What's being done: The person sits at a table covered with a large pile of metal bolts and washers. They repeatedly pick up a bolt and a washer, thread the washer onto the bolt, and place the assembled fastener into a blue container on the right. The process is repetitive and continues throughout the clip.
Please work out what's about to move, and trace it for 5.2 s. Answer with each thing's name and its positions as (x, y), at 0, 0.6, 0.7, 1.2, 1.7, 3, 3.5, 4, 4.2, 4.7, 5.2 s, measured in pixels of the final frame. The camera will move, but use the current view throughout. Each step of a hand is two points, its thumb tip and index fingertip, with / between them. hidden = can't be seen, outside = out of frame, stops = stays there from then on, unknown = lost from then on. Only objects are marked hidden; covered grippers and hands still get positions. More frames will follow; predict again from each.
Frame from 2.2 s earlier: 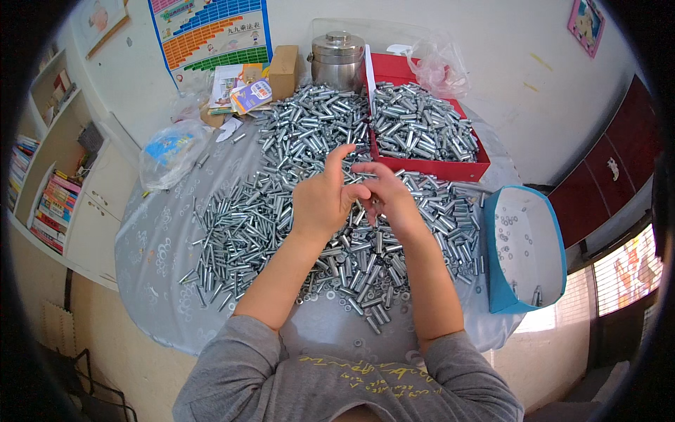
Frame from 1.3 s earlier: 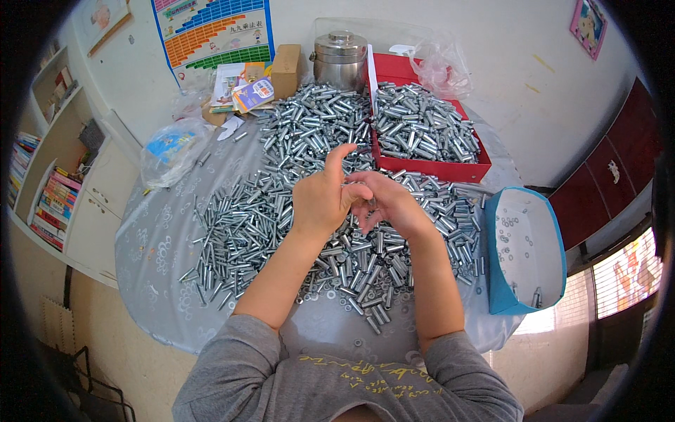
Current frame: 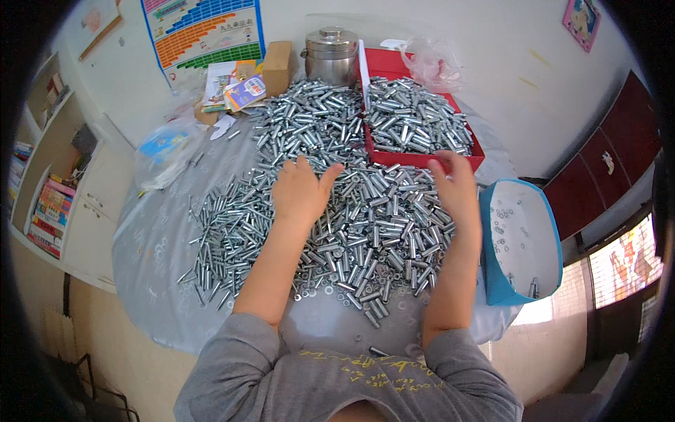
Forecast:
silver expansion bolt: (378, 351) (378, 351) (378, 352) (460, 316) (513, 281) (510, 273) stops
silver expansion bolt: hidden hidden hidden hidden (333, 166) hidden hidden (351, 182) stops
left hand: (338, 166)/(301, 161) (344, 164)/(324, 160) (344, 164)/(325, 160) (353, 169)/(336, 164) (348, 169)/(332, 164) (351, 172)/(327, 134) (368, 194)/(341, 137) (372, 206)/(343, 141) (335, 186)/(326, 137) (343, 172)/(336, 138) (345, 169)/(337, 139)
right hand: (435, 165)/(441, 157) (403, 355)/(400, 339) (390, 360)/(388, 346) (384, 309)/(386, 291) (512, 279)/(522, 280) (347, 170)/(340, 173) (357, 169)/(344, 159) (359, 169)/(348, 152) (359, 172)/(364, 122) (364, 169)/(358, 143) (364, 180)/(346, 159)

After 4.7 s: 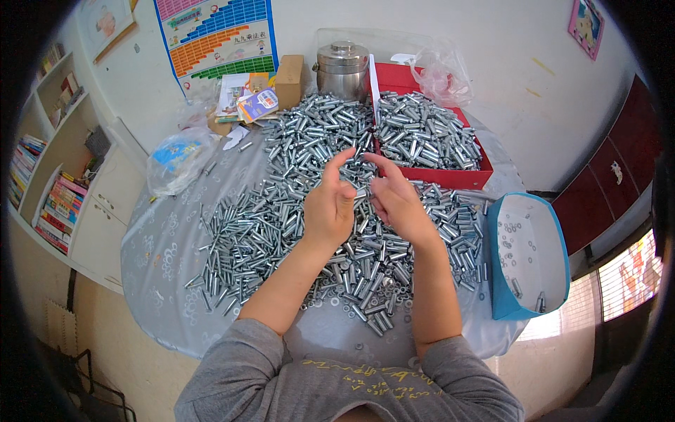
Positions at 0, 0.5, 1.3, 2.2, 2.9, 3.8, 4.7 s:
left hand: (352, 184)/(346, 152) (354, 182)/(348, 153) (365, 184)/(354, 155) (366, 179)/(356, 158) (364, 178)/(354, 158) (358, 174)/(353, 157) (359, 174)/(349, 157)
right hand: (373, 183)/(368, 157) (373, 193)/(356, 172) (380, 179)/(362, 170) (376, 178)/(368, 170) (368, 190)/(356, 180) (372, 187)/(353, 183) (386, 174)/(396, 165)

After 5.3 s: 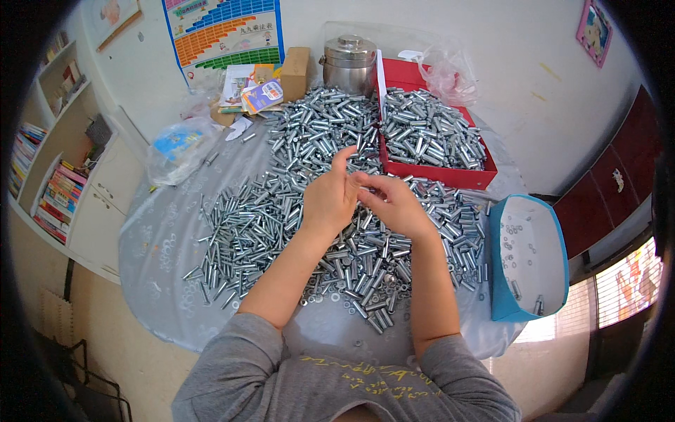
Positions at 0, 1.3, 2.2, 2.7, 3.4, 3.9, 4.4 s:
left hand: (364, 170)/(353, 150) (374, 180)/(368, 156) (368, 181)/(348, 142) (367, 179)/(354, 147) (361, 175)/(356, 145) (361, 167)/(358, 151) (362, 168)/(359, 150)
right hand: (359, 195)/(358, 190) (476, 210)/(466, 208) (358, 176)/(357, 176) (363, 181)/(360, 198) (373, 173)/(368, 178) (372, 183)/(364, 183) (376, 178)/(369, 175)

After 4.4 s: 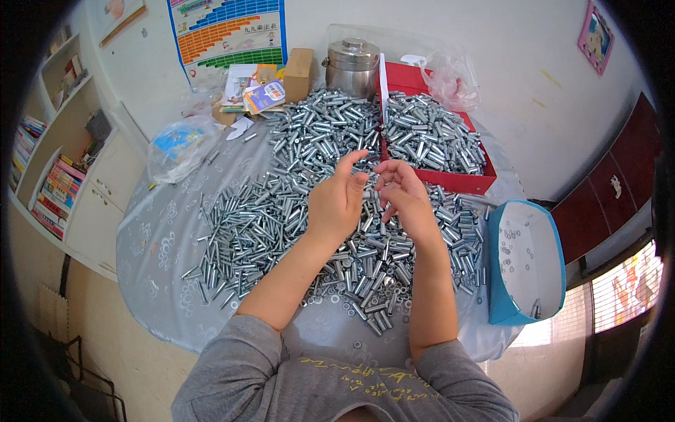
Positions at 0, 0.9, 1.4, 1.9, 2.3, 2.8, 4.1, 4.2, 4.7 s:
silver expansion bolt: (516, 304) (516, 304) (516, 304) (516, 304) (516, 304) (516, 304) (508, 278) stops
silver expansion bolt: (370, 185) hidden hidden (370, 191) (334, 158) (344, 173) (358, 176) stops
left hand: (365, 171)/(362, 154) (363, 169)/(356, 150) (364, 169)/(356, 155) (372, 177)/(359, 164) (354, 166)/(336, 151) (359, 170)/(344, 168) (372, 175)/(364, 177) stops
right hand: (378, 181)/(371, 178) (366, 185)/(362, 188) (391, 182)/(397, 164) (368, 201)/(369, 192) (397, 203)/(400, 191) (518, 285)/(527, 282) (503, 269)/(507, 270) (506, 259)/(506, 262) (520, 247)/(520, 242)

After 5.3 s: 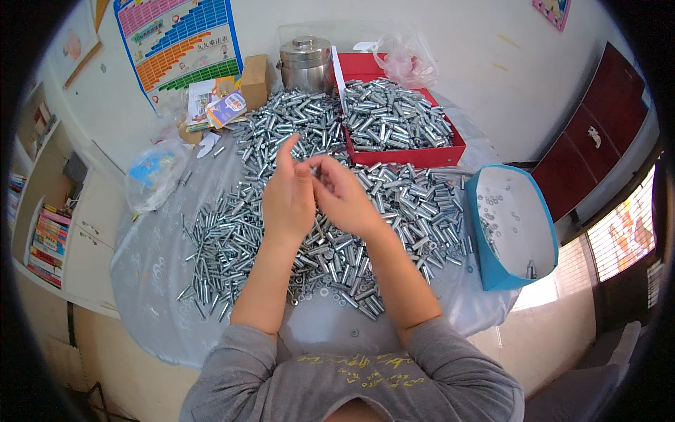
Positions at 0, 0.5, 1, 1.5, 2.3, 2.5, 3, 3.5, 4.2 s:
left hand: (300, 162)/(299, 142) (319, 172)/(302, 143) (331, 180)/(315, 145) (328, 174)/(312, 146) (327, 171)/(317, 150) (333, 175)/(322, 152) (331, 171)/(317, 151) (326, 168)/(308, 148) (314, 164)/(290, 144)
right hand: (306, 179)/(301, 170) (319, 180)/(316, 177) (321, 176)/(324, 178) (335, 169)/(327, 167) (328, 181)/(323, 180) (331, 176)/(326, 173) (330, 180)/(321, 167) (325, 176)/(321, 173) (350, 171)/(353, 165)

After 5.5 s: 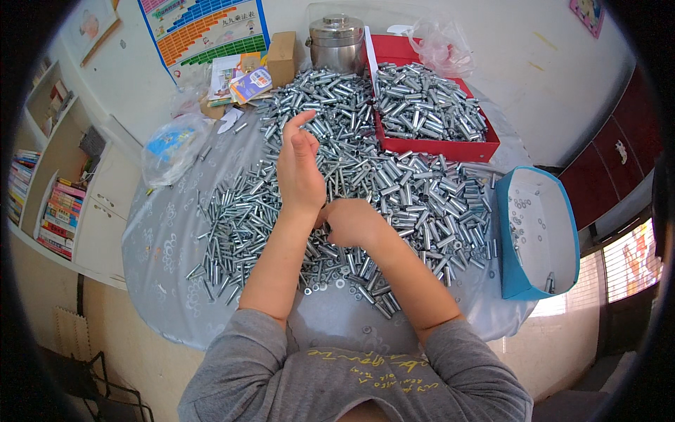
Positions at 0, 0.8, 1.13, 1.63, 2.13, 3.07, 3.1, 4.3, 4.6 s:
silver expansion bolt: hidden (350, 172) (353, 173) (356, 156) (359, 146) hidden hidden (357, 144) (358, 149)
left hand: (292, 133)/(311, 117) (338, 140)/(336, 124) (342, 138)/(345, 134) (341, 138)/(345, 131) (342, 139)/(342, 129) (350, 145)/(338, 122) (352, 147)/(338, 121) (352, 142)/(342, 128) (334, 132)/(325, 120)
right hand: (332, 231)/(323, 227) (346, 185)/(351, 172) (352, 182)/(355, 168) (367, 158)/(366, 146) (369, 151)/(366, 137) (341, 163)/(335, 140) (342, 162)/(335, 141) (361, 152)/(353, 142) (379, 142)/(370, 130)

